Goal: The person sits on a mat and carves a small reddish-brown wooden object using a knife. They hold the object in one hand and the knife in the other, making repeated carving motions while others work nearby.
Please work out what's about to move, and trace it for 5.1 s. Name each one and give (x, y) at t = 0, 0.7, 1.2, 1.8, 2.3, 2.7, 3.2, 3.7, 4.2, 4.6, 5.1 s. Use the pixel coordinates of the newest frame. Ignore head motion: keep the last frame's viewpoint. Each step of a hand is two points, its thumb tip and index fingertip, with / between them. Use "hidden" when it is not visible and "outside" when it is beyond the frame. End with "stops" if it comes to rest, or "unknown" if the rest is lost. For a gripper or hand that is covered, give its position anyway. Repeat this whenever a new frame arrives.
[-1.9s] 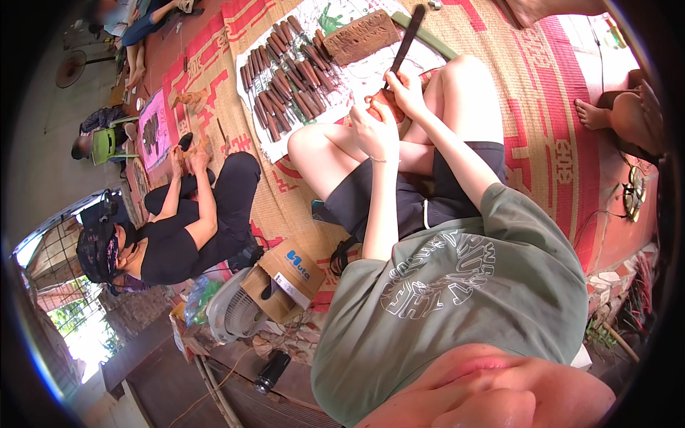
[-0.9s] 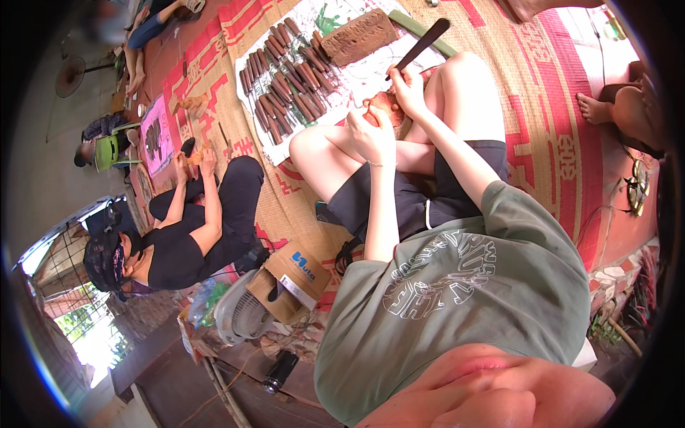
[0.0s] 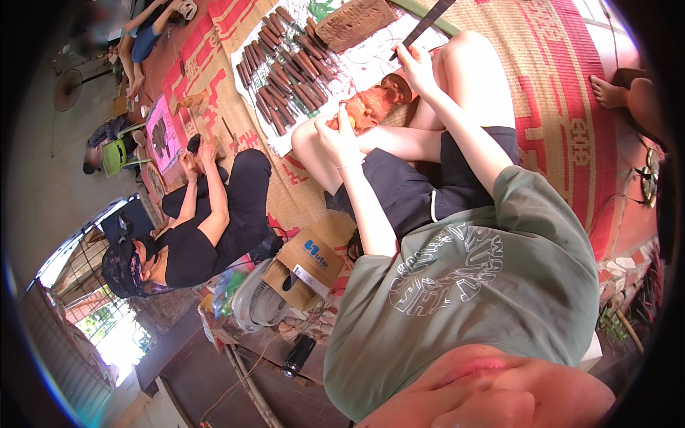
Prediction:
reddish-brown wooden figurine: (372, 103) (368, 92) (360, 103) (367, 104) (363, 116) (362, 120) (363, 117) (364, 112) stops
long dark carving knife: (426, 24) (425, 24) (423, 27) (417, 41) (416, 82) (410, 87) (410, 84) (415, 82) (421, 78) (422, 86) (417, 84)
left hand: (338, 109)/(333, 117) (350, 95)/(337, 99) (341, 103)/(330, 105) (338, 96)/(334, 105) (341, 110)/(338, 109) (346, 108)/(340, 123) (345, 108)/(340, 120) (347, 108)/(340, 110) (339, 117)/(339, 121) (343, 114)/(340, 106) (345, 110)/(341, 107)
right hand: (397, 47)/(393, 52) (399, 44)/(395, 50) (396, 50)/(395, 53) (381, 69)/(382, 68) (368, 97)/(372, 95) (364, 103)/(371, 105) (367, 100)/(374, 101) (369, 101)/(375, 99) (380, 95)/(387, 93) (377, 99)/(384, 98) (372, 98)/(380, 97)

